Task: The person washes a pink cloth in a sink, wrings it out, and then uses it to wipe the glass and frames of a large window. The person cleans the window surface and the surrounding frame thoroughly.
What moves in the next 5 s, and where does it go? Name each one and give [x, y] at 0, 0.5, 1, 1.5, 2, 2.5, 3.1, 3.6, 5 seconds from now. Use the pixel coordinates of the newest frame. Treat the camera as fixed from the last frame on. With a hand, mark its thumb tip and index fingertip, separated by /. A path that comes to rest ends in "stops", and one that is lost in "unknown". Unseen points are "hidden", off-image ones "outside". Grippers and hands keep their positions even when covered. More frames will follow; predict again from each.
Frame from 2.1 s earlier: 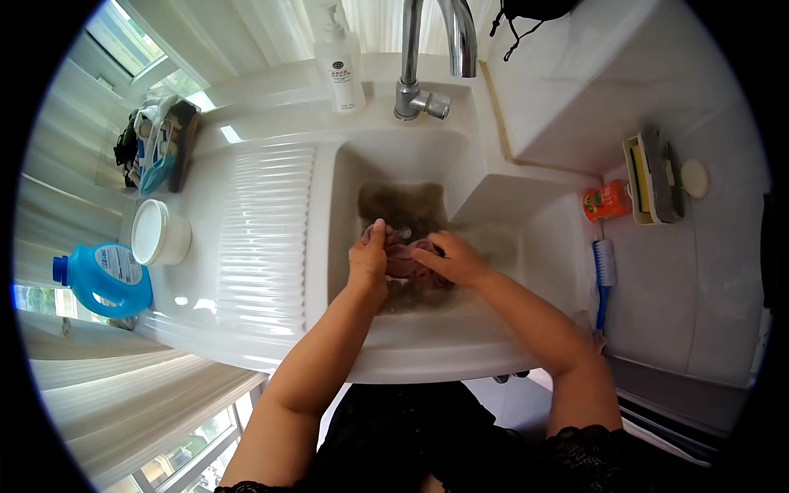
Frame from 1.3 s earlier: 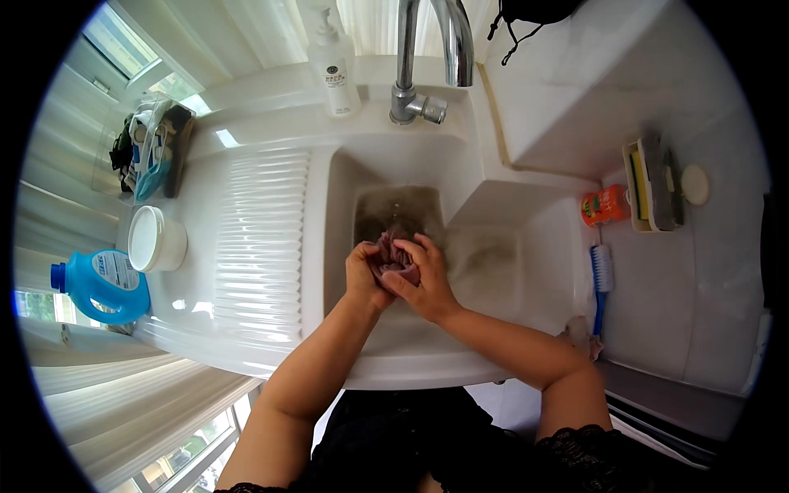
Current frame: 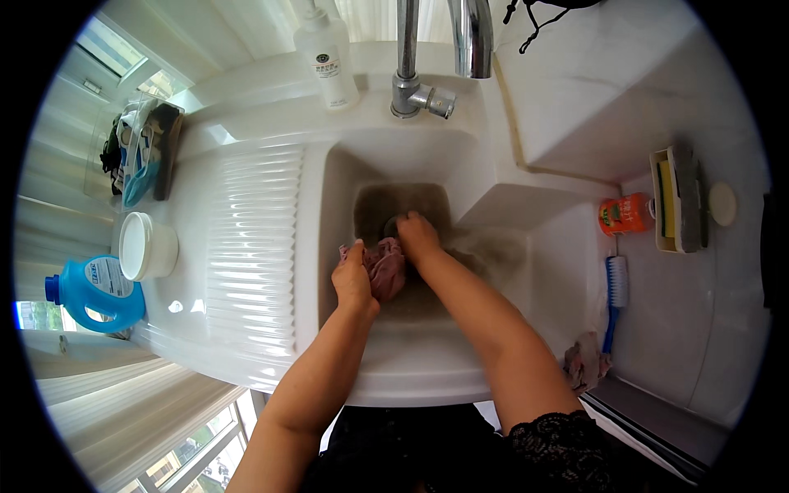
pink cloth: [383, 267] [392, 260] [420, 236] [449, 235] [441, 217] [399, 224] [431, 235] [444, 235] [417, 229]
round metal drain stopper: [393, 227] [435, 289] stops
left hand: [358, 238]/[365, 246] [357, 227]/[371, 235] [403, 195]/[410, 205] [460, 188]/[463, 186] [470, 176]/[465, 165] [367, 216]/[350, 207] [414, 220]/[429, 196] [422, 199]/[445, 213] [407, 212]/[416, 207]
right hand: [401, 237]/[402, 228] [434, 239]/[439, 225] [439, 106]/[453, 97] [450, 173]/[442, 173] [476, 164]/[462, 161] [397, 197]/[399, 177] [442, 191]/[430, 193] [437, 230]/[451, 233] [428, 202]/[431, 210]

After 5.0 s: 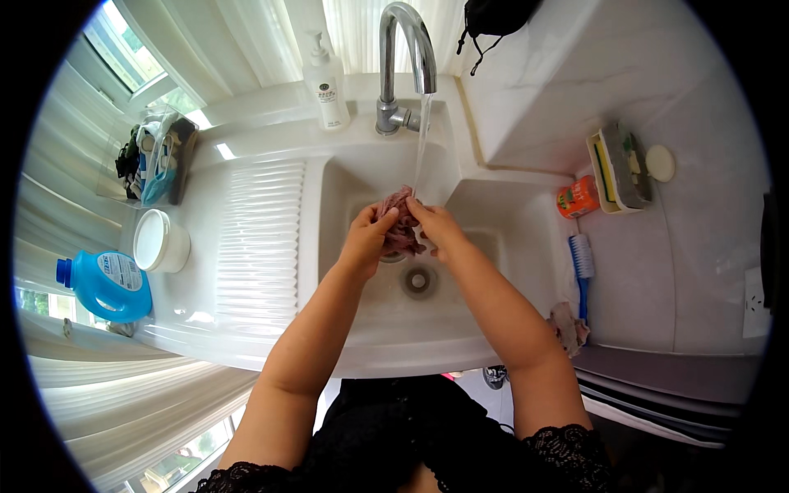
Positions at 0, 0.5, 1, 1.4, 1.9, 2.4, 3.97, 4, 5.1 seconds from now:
pink cloth: [399, 224] [400, 205] [402, 224] [400, 221] [408, 209] [413, 217] [389, 206] [390, 207] [400, 206]
left hand: [391, 208]/[398, 206] [356, 202]/[368, 196] [376, 191]/[399, 188] [338, 217]/[360, 210] [375, 197]/[407, 195] [387, 185]/[413, 194] [380, 196]/[385, 193] [384, 200]/[385, 194] [374, 182]/[387, 188]
right hand: [408, 201]/[411, 210] [438, 182]/[436, 179] [406, 198]/[407, 194] [458, 168]/[454, 156] [420, 164]/[414, 156] [427, 185]/[412, 191] [403, 202]/[408, 203] [400, 206]/[406, 205] [406, 205]/[404, 190]

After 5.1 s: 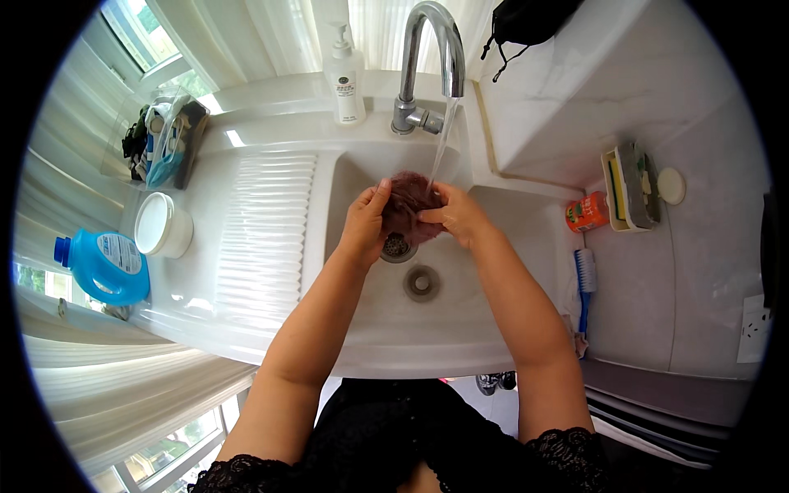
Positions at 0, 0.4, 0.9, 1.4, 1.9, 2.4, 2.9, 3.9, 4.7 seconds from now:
pink cloth: [411, 207] [430, 212] [407, 216] [423, 221] [423, 218] [414, 204] [414, 219] [409, 261] [488, 261]
left hand: [386, 181]/[399, 188] [396, 195]/[405, 202] [385, 191]/[412, 192] [410, 179]/[421, 188] [416, 188]/[418, 190] [407, 183]/[403, 191] [389, 195]/[410, 200] [399, 238]/[413, 239] [501, 288]/[499, 271]
right hand: [417, 206]/[414, 191] [447, 200]/[444, 194] [416, 197]/[428, 185] [428, 183]/[425, 199] [426, 188]/[421, 200] [444, 186]/[417, 200] [421, 191]/[422, 183] [398, 235]/[406, 225] [471, 231]/[473, 236]

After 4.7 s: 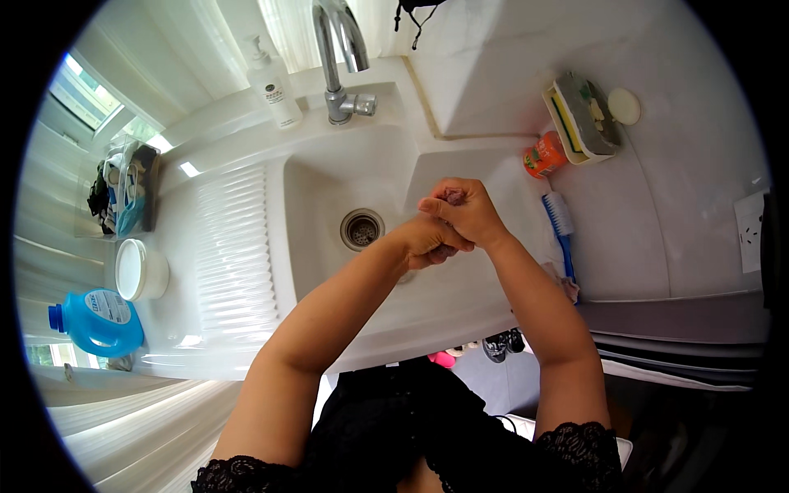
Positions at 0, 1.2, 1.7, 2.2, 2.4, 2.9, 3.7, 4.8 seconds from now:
pink cloth: [449, 226] [347, 197] [364, 186] [381, 201] [385, 208] [364, 200] [380, 183] [368, 214]
left hand: [469, 249]/[464, 233] [327, 183]/[345, 179] [327, 174]/[370, 158] [354, 182]/[394, 195] [366, 199]/[376, 212] [334, 183]/[338, 173] [342, 180]/[364, 183] [336, 194]/[374, 193]
right hand: [423, 198]/[427, 204] [371, 136]/[388, 130] [384, 107]/[385, 98] [386, 229]/[381, 207] [400, 207]/[389, 206] [370, 178]/[372, 173] [389, 162]/[383, 154] [364, 191]/[368, 177]

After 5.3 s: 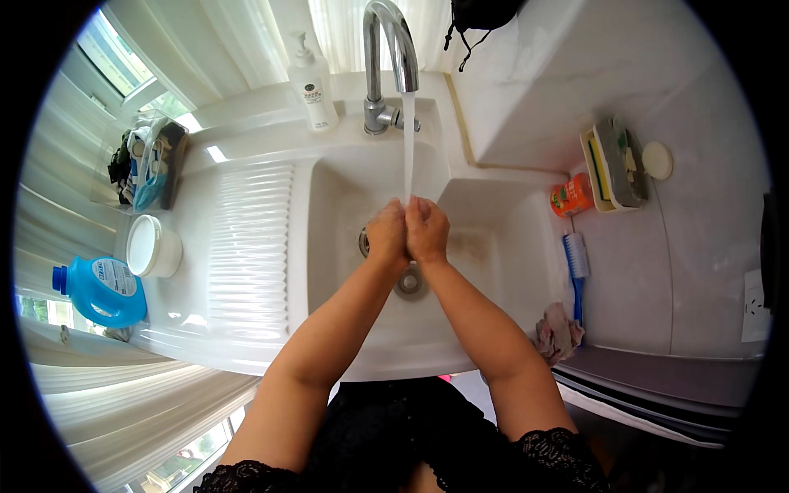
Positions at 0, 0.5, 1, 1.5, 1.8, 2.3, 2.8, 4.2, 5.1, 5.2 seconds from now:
pink cloth: [409, 229] [407, 238] [391, 226] [410, 221] [387, 208] [403, 226] [392, 228] [463, 267] [434, 229] [420, 227]
left hand: [393, 201]/[408, 202] [392, 206]/[395, 217] [364, 211]/[384, 208] [394, 238]/[400, 223] [388, 233]/[389, 218] [383, 196]/[404, 198] [373, 206]/[394, 208] [460, 235]/[475, 248] [450, 272]/[446, 263] [436, 270]/[433, 259]
right hand: [411, 198]/[407, 208] [409, 204]/[402, 215] [412, 220]/[415, 214] [419, 202]/[405, 202] [400, 210]/[392, 204] [413, 201]/[405, 198] [393, 206]/[400, 198] [461, 242]/[458, 238] [419, 239]/[429, 235] [400, 235]/[412, 230]

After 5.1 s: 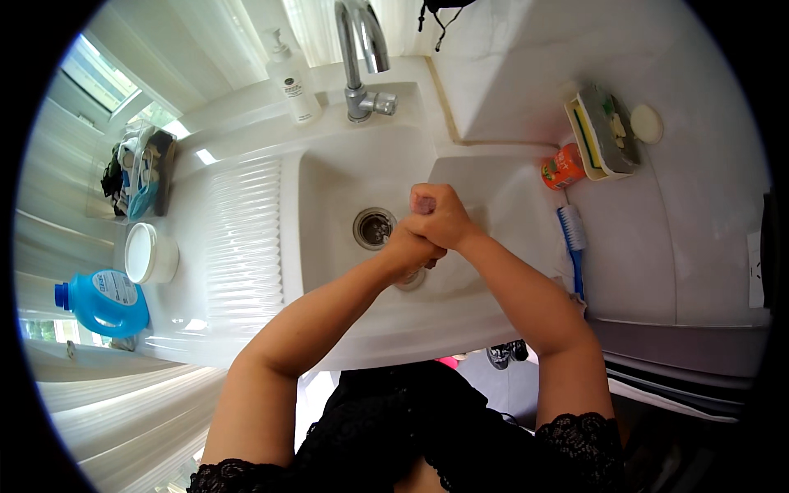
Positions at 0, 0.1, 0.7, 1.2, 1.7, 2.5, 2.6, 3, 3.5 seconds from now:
pink cloth: [424, 210] [410, 209] [378, 203] [383, 202] [397, 207] [411, 189] [398, 193] [388, 209] [394, 198]
left hand: [444, 252]/[438, 242] [429, 250]/[424, 239] [409, 211]/[403, 212] [407, 208]/[406, 208] [339, 192]/[347, 192] [380, 183]/[389, 176] [375, 182]/[381, 174] [376, 193]/[389, 194] [381, 176]/[393, 181]
right hand: [409, 221]/[420, 216] [390, 218]/[402, 212] [377, 107]/[409, 89] [379, 151]/[396, 142] [418, 211]/[425, 194] [420, 181]/[429, 148] [412, 182]/[429, 155] [395, 181]/[384, 179] [403, 115]/[398, 109]

